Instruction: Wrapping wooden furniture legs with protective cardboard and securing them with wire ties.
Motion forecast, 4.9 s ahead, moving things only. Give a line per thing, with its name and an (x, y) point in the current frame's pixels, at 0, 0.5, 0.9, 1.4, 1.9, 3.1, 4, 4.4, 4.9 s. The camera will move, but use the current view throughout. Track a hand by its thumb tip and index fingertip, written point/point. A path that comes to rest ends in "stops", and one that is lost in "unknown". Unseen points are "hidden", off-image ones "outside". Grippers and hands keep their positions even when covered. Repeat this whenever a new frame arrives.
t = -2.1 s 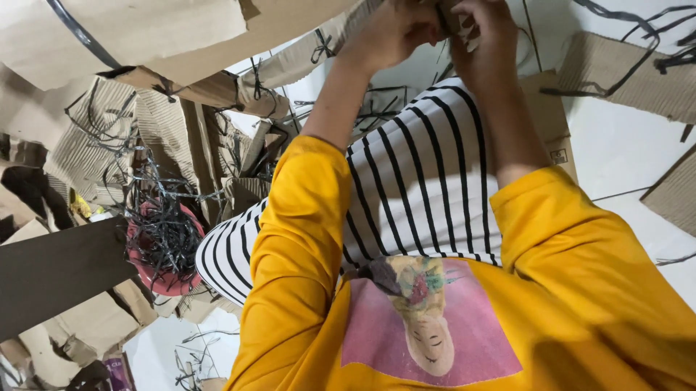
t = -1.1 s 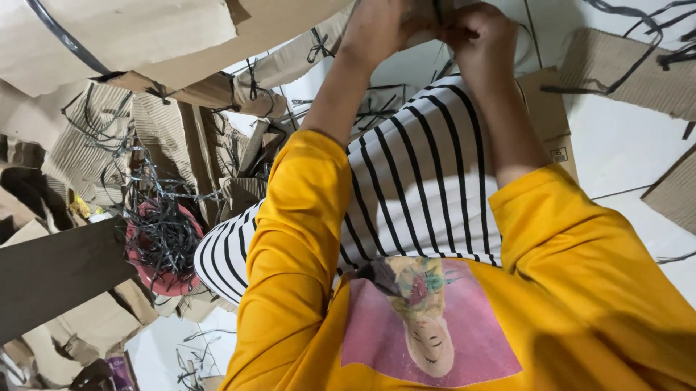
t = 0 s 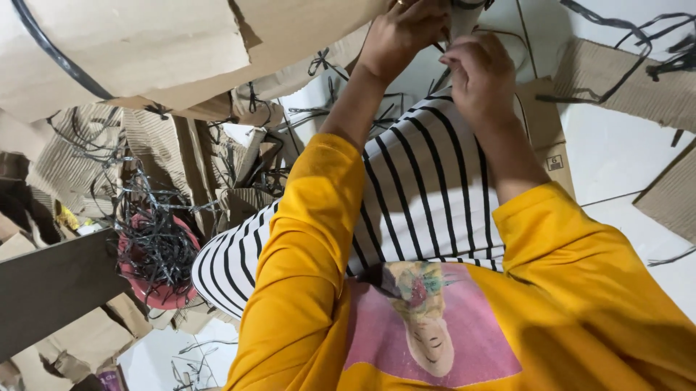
black plastic tie: (444, 41) (442, 15) (442, 15) (441, 14) (440, 13) hidden (433, 11) (438, 25) (443, 24)
left hand: (442, 29)/(442, 25) (445, 34)/(445, 31) (443, 31)/(438, 36) (432, 25)/(428, 27) (439, 24)/(430, 22) (434, 27)/(427, 15) (413, 23)/(422, 10) (420, 11)/(424, 1) (430, 2)/(436, 14)
right hand: (449, 50)/(450, 56) (449, 12)/(448, 13) outside (423, 39)/(435, 15) (437, 32)/(449, 13) (448, 22)/(436, 16) (440, 24)/(435, 23) (456, 41)/(444, 43) (450, 36)/(445, 35)

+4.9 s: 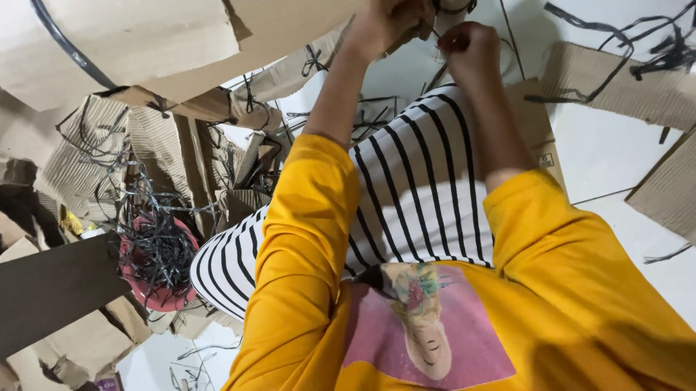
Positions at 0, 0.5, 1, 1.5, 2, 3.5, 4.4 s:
wooden chair with cardboard-wrapped legs: (212, 52) (212, 52) (212, 52) (212, 52) (212, 52) (212, 52) (275, 51)
black plastic tie: (434, 30) (423, 19) hidden hidden hidden (425, 24) hidden
left hand: (420, 10)/(427, 20) (418, 24)/(423, 28) (418, 19)/(418, 24) (417, 30)/(401, 7) (415, 24)/(402, 24) (413, 37)/(387, 1) (232, 102)/(182, 84)
right hand: (442, 43)/(438, 41) (429, 32)/(427, 12) (433, 23)/(426, 20) (433, 22)/(427, 16) (430, 27)/(425, 29) (421, 55)/(431, 57) (332, 43)/(341, 10)

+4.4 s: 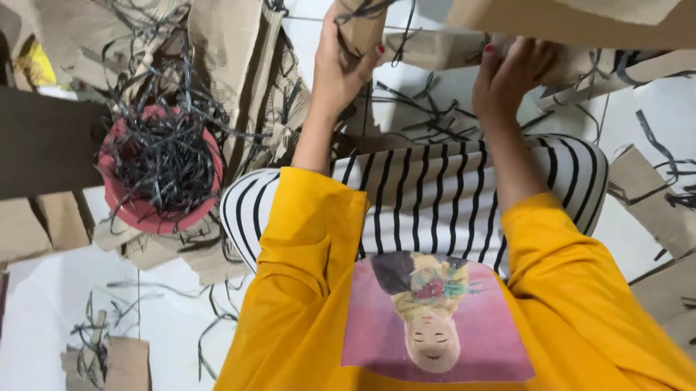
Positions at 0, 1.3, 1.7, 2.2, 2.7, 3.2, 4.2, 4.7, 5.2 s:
wooden chair with cardboard-wrapped legs: (500, 33) (447, 4) outside outside outside outside outside hidden hidden
left hand: (381, 51)/(351, 2) (364, 78)/(348, 50) (363, 38)/(352, 21) (347, 25)/outside (329, 38)/(329, 30) (329, 32)/(322, 27) outside outside outside
right hand: (494, 48)/(519, 23) (430, 77)/(471, 36) (423, 50)/(463, 10) (422, 35)/(460, 1) (432, 36)/(456, 21) (442, 38)/(453, 15) outside outside outside

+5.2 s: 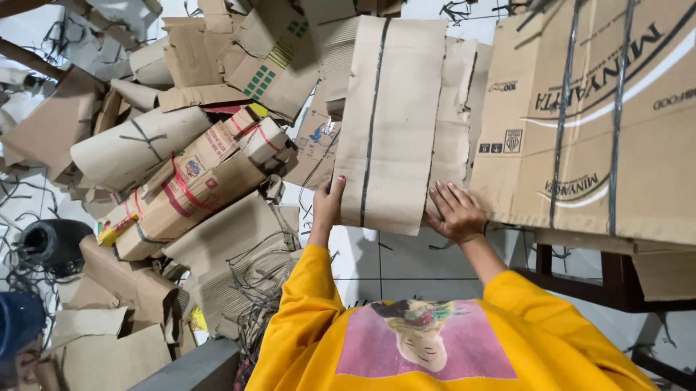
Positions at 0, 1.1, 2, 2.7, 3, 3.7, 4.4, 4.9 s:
wooden chair with cardboard-wrapped legs: (484, 130) (494, 50) (480, 42) outside outside outside outside outside
left hand: (347, 174)/(339, 178) (348, 120)/(343, 134) (353, 102)/(351, 112) (359, 79)/(356, 95) (360, 69)/(357, 85) (358, 50)/(356, 67) (352, 54)/(353, 71) (359, 40)/(355, 59)
right hand: (425, 210)/(430, 190) (435, 137)/(438, 118) (442, 121)/(443, 102) (447, 91)/(449, 72) (448, 81)/(448, 62) (443, 61)/(445, 43) (440, 53)/(442, 35) (443, 49)/(443, 36)

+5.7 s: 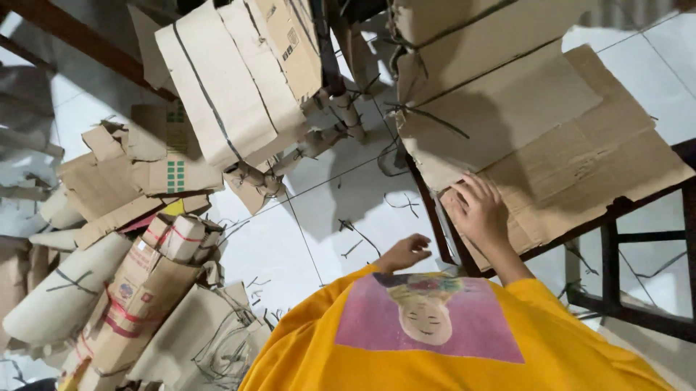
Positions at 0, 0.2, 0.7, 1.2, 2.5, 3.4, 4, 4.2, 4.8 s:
dark wooden chair with cardboard-covered seat and bare legs: (533, 141) (533, 141) (533, 141) (533, 141) (434, 193) (334, 225) (370, 248) (371, 259) (376, 268)
left hand: (428, 254)/(426, 242) (436, 266)/(434, 257) (426, 272)/(427, 264) (441, 222)/(434, 219) (374, 273)/(364, 270) (269, 319)/(268, 314) (272, 380)/(280, 358) outside/(283, 390) outside
right hand: (452, 203)/(452, 187) (447, 220)/(466, 189) (444, 221)/(464, 187) (495, 199)/(508, 175) (533, 225)/(557, 229) (407, 240)/(427, 221) (422, 243)/(443, 234) (431, 251)/(453, 243) outside

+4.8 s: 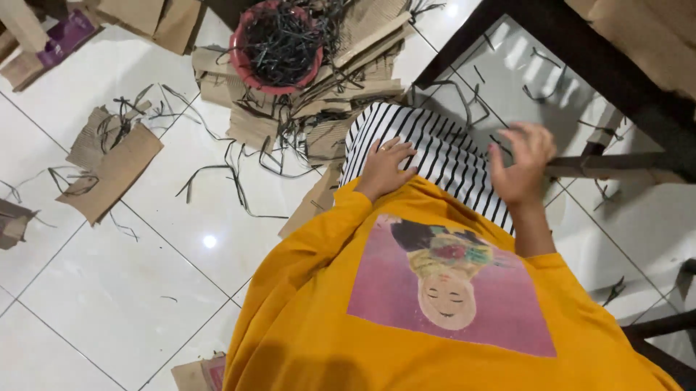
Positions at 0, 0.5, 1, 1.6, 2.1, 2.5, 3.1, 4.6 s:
long black plastic tie: hidden hidden outside outside (390, 51) (454, 115) (533, 146) outside
left hand: (417, 169)/(417, 153) (370, 108)/(351, 125) (344, 158)/(350, 154) (342, 145)/(346, 144) (355, 97)/(342, 117) (463, 101)/(470, 95) (506, 128)/(508, 138) outside
right hand: (495, 142)/(500, 133) (399, 76)/(394, 75) outside outside (402, 78)/(399, 69) (456, 144)/(454, 135) (554, 179)/(549, 177) outside

